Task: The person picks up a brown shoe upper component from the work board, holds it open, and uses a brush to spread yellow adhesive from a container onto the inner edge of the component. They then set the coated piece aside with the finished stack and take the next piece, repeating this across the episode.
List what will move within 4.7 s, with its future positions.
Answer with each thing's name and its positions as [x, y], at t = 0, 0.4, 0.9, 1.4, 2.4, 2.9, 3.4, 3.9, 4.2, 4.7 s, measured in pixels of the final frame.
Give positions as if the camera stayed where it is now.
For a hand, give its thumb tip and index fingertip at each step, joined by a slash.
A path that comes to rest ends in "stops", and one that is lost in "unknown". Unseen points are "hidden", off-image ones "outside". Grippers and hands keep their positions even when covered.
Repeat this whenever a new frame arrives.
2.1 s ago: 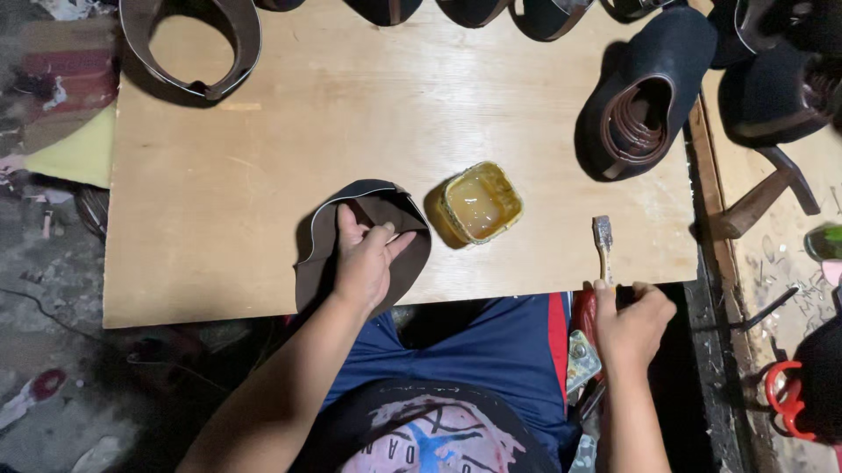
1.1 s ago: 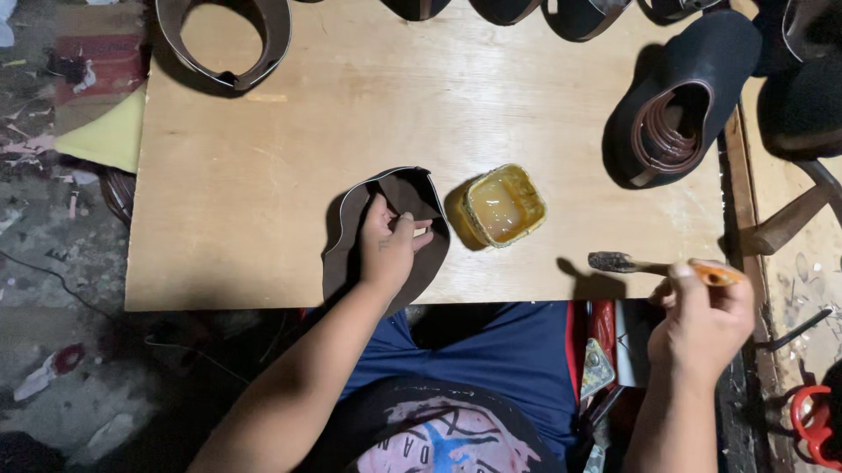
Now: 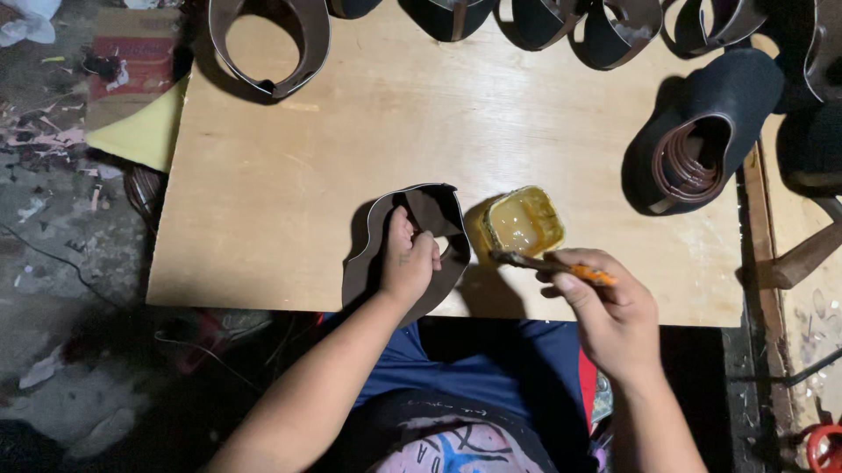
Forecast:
orange-handled glue brush: [550, 267] [456, 227] [475, 207] [475, 216] [491, 236] [476, 243] [478, 242] [525, 246] [473, 235] [487, 226]
left hand: [429, 233]/[412, 200] [431, 241]/[419, 206] [439, 239]/[418, 202] [444, 242]/[442, 206] [442, 238]/[416, 202] [439, 246]/[423, 208] [440, 249]/[433, 218] [440, 243]/[432, 214] [444, 243]/[436, 215] [443, 235]/[435, 213]
right hand: [562, 277]/[560, 257] [457, 238]/[461, 222] [476, 212]/[474, 200] [501, 214]/[493, 207] [502, 254]/[507, 237] [479, 252]/[487, 238] [479, 252]/[486, 239] [533, 256]/[537, 243] [478, 249]/[483, 234] [488, 231]/[496, 221]

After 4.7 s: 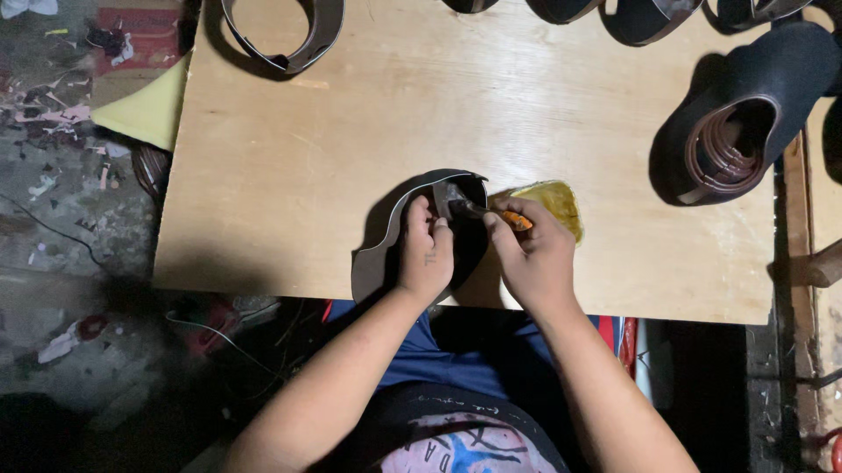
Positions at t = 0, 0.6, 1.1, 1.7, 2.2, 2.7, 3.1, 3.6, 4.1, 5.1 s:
orange-handled glue brush: [491, 213] [488, 210] [471, 227] [490, 215] [484, 232] [471, 231] [598, 276] [467, 272] [532, 296] [574, 240]
brown and black shoe upper: [418, 236] [418, 237] [413, 237] [414, 231] [413, 236] [411, 240] [391, 265] [376, 304] [387, 295] [376, 159]
left hand: [442, 220]/[433, 196] [442, 221]/[425, 191] [431, 224]/[425, 195] [432, 213]/[431, 202] [429, 212]/[430, 209] [427, 216]/[425, 219] [418, 224]/[425, 231] [406, 275]/[401, 282] [428, 448]/[450, 425] [399, 226]/[395, 204]
right hand: [492, 218]/[501, 207] [493, 224]/[493, 213] [478, 239]/[476, 229] [504, 227]/[505, 220] [495, 239]/[495, 228] [477, 239]/[484, 233] [631, 259]/[627, 250] [454, 274]/[464, 263] [510, 276]/[509, 280] [558, 245]/[572, 230]

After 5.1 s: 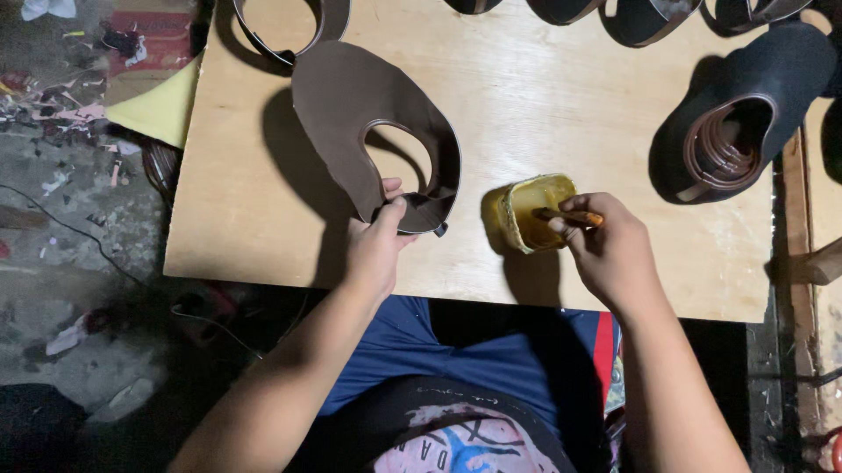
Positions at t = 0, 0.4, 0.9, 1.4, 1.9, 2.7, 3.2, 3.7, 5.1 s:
orange-handled glue brush: [570, 215] [595, 250] [448, 225] [455, 223] [565, 233] [462, 253] [466, 255] [449, 254] [465, 261]
brown and black shoe upper: [376, 137] [403, 132] [402, 134] [408, 139] [417, 139] [441, 147] [450, 158] [445, 149] [452, 155]
left hand: [398, 202]/[395, 182] [406, 194]/[408, 187] [403, 196]/[409, 188] [406, 202]/[412, 192] [409, 207]/[405, 194] [413, 206]/[400, 199] [410, 208]/[396, 197] [412, 203]/[392, 193] [423, 220]/[402, 205]
right hand: [554, 220]/[567, 207] [588, 250]/[595, 235] [443, 234]/[442, 221] [457, 235]/[455, 224] [555, 236]/[562, 231] [461, 268]/[462, 254] [472, 262]/[469, 254] [447, 272]/[447, 255] [459, 271]/[462, 260]

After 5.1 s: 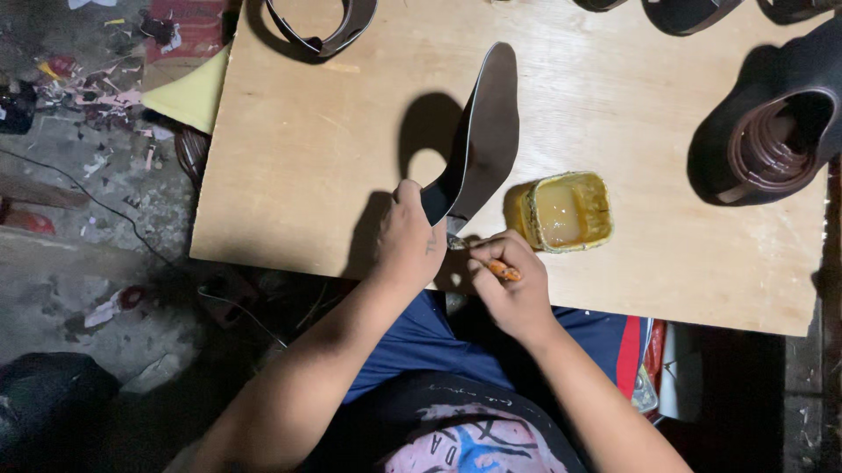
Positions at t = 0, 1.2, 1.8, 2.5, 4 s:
orange-handled glue brush: [482, 258] [451, 252] [446, 242] [459, 250] [511, 12]
brown and black shoe upper: [474, 147] [384, 144] [390, 138] [395, 143] outside
left hand: [441, 214]/[420, 197] [398, 201]/[405, 204] [388, 198]/[406, 190] [400, 201]/[407, 197] [360, 166]/[379, 174]
right hand: [475, 268]/[478, 257] [453, 262]/[451, 251] [452, 252]/[445, 245] [464, 261]/[458, 256] outside

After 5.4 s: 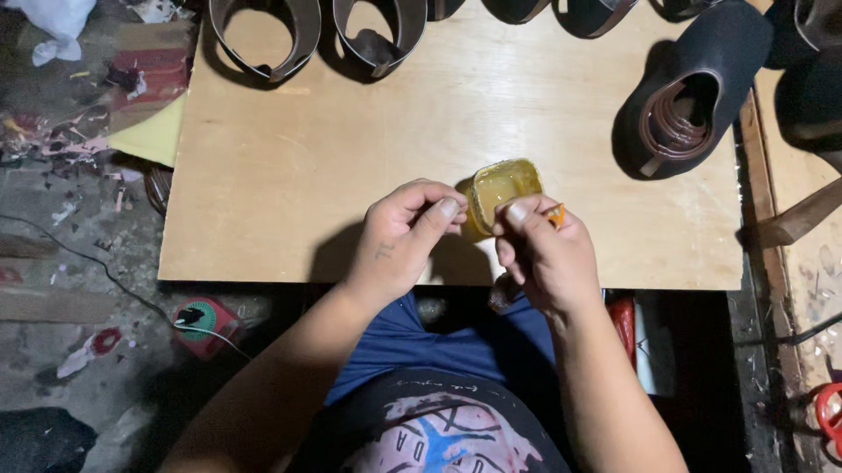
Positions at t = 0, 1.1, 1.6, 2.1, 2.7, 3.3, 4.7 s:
orange-handled glue brush: [529, 252] [667, 187] [719, 208] [498, 235] [467, 238] [443, 247] [542, 205]
brown and black shoe upper: [697, 87] [705, 97] [745, 69] [372, 294] [343, 263] [353, 274] [370, 240]
left hand: [446, 206]/[458, 203] [391, 237]/[378, 215] [382, 232]/[378, 224] [384, 246]/[412, 223] [393, 296]/[403, 294] [406, 251]/[406, 248] [384, 216]/[353, 190]
right hand: [517, 209]/[506, 215] [638, 188]/[668, 179] [673, 177]/[707, 175] [482, 246]/[470, 242] [435, 236]/[443, 233] [414, 234]/[410, 243] [535, 215]/[547, 200]

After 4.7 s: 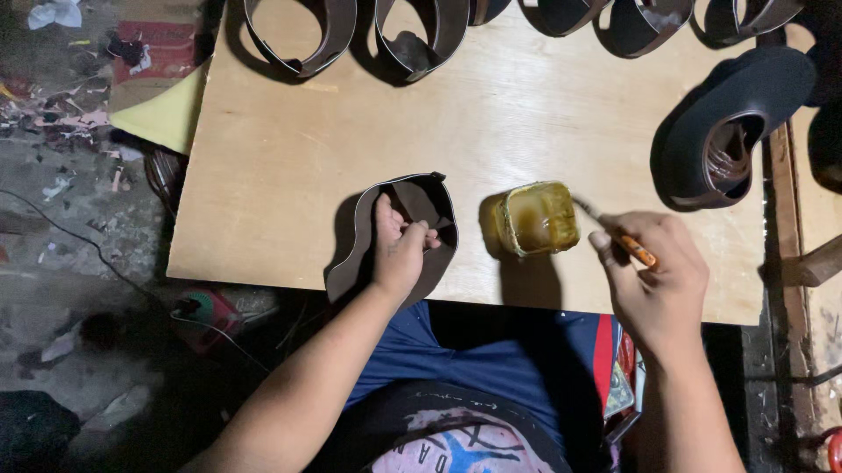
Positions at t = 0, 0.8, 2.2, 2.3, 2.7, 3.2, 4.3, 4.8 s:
orange-handled glue brush: [612, 231] [452, 192] [468, 204] [464, 199] [475, 205] [499, 206] [466, 216] [490, 209]
left hand: [423, 221]/[389, 191] [425, 225]/[408, 182] [431, 226]/[433, 195] [432, 228]/[434, 193] [436, 231]/[425, 193] [434, 229]/[427, 192] [433, 218]/[433, 193] [433, 211]/[413, 188]
right hand: [604, 241]/[617, 225] [449, 195]/[454, 184] [469, 211]/[472, 202] [464, 210]/[465, 196] [477, 218]/[480, 203] [510, 215]/[510, 204] [463, 228]/[471, 217] [484, 212]/[494, 208]

